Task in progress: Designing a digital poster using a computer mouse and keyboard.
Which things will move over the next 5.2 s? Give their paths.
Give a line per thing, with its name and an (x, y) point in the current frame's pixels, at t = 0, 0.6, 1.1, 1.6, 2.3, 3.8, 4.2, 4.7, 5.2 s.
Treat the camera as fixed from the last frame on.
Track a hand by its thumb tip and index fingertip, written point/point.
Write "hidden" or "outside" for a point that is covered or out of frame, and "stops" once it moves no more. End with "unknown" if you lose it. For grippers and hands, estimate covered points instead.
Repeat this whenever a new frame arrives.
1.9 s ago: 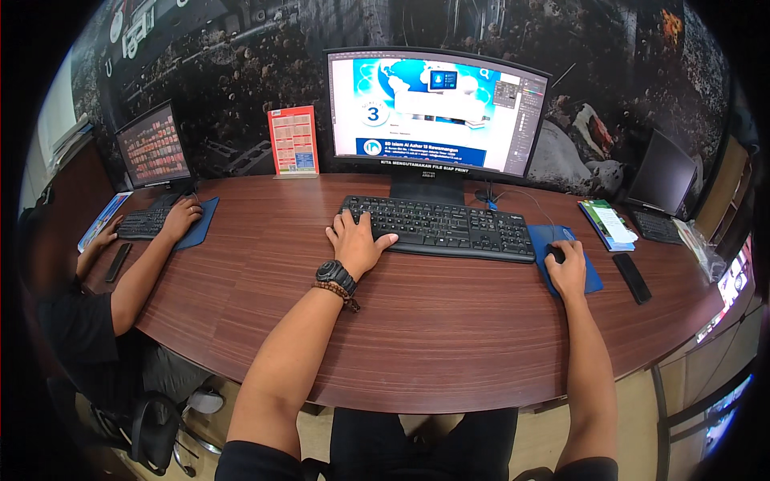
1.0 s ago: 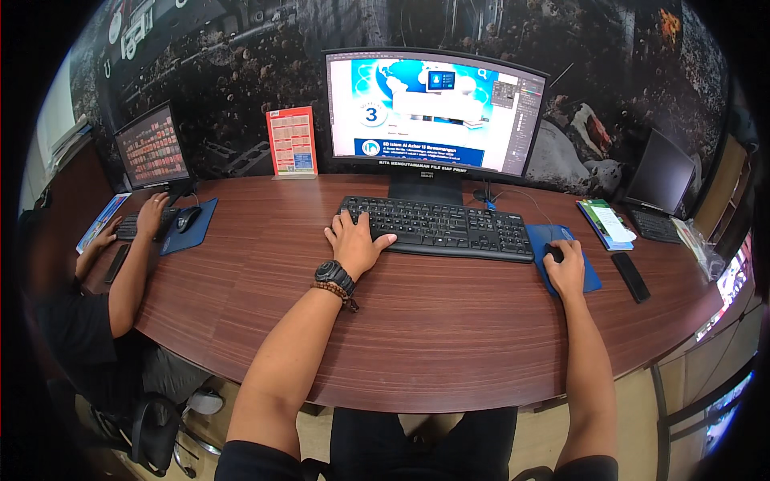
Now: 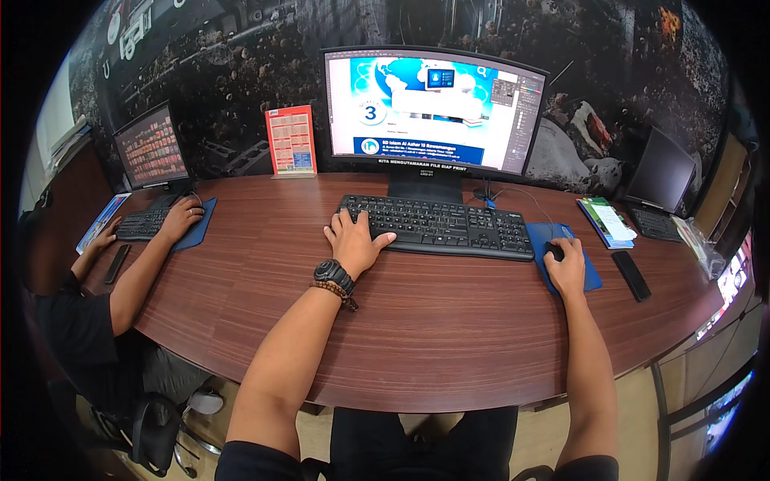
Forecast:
left hand: (391, 236)/(362, 214) (391, 235)/(362, 214) (391, 235)/(362, 214) (391, 237)/(362, 214) (392, 234)/(365, 213) (393, 237)/(374, 221) (394, 239)/(381, 224) (394, 237)/(375, 217) (394, 237)/(375, 217)
right hand: (552, 255)/(555, 244) (551, 254)/(555, 242) (550, 255)/(553, 245) (543, 257)/(536, 248) (472, 238)/(465, 229) (548, 255)/(552, 241) stops

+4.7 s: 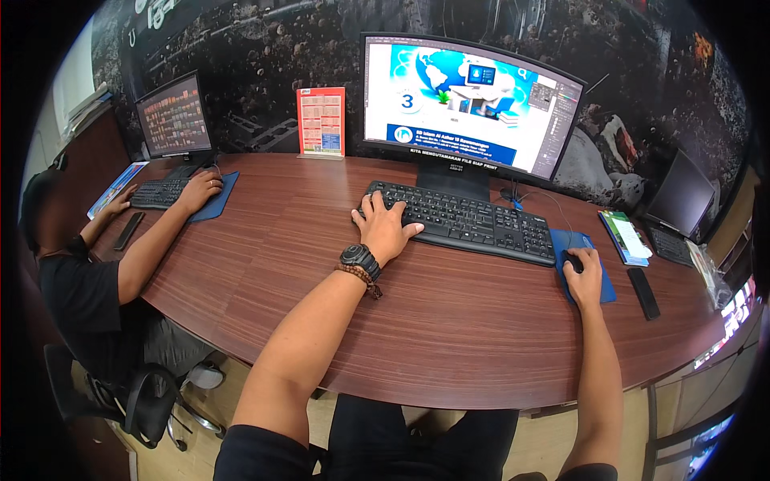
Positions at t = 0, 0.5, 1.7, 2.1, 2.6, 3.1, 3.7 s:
left hand: (420, 228)/(402, 206) (420, 228)/(402, 206) (435, 215)/(411, 204) (407, 219)/(371, 203) unknown

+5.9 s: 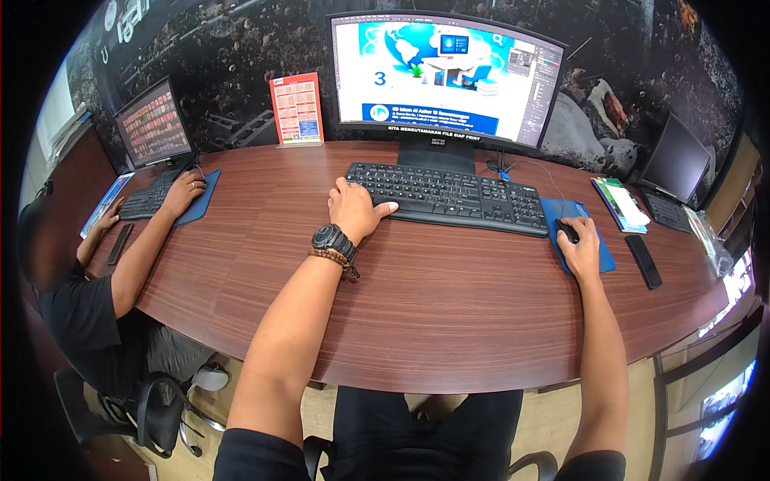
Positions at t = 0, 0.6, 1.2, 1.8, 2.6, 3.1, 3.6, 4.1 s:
right hand: (563, 233)/(566, 222) (558, 233)/(554, 219) (507, 229)/(501, 215) (509, 226)/(504, 217) (518, 224)/(514, 217) (561, 228)/(563, 215) stops

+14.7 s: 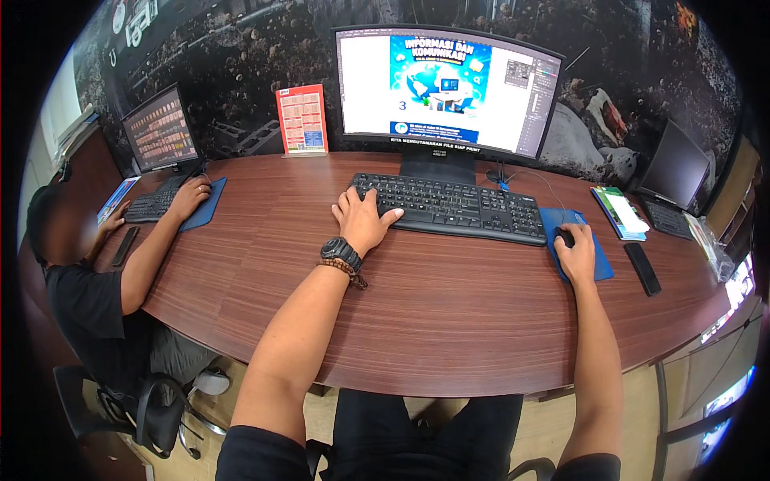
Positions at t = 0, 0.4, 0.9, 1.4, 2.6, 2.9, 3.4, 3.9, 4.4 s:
left hand: (399, 212)/(370, 192) (399, 211)/(371, 192) (392, 211)/(370, 192) (392, 211)/(370, 193) (393, 204)/(371, 195) (399, 204)/(371, 196) (405, 211)/(369, 190) (404, 212)/(378, 193) (405, 214)/(389, 198)

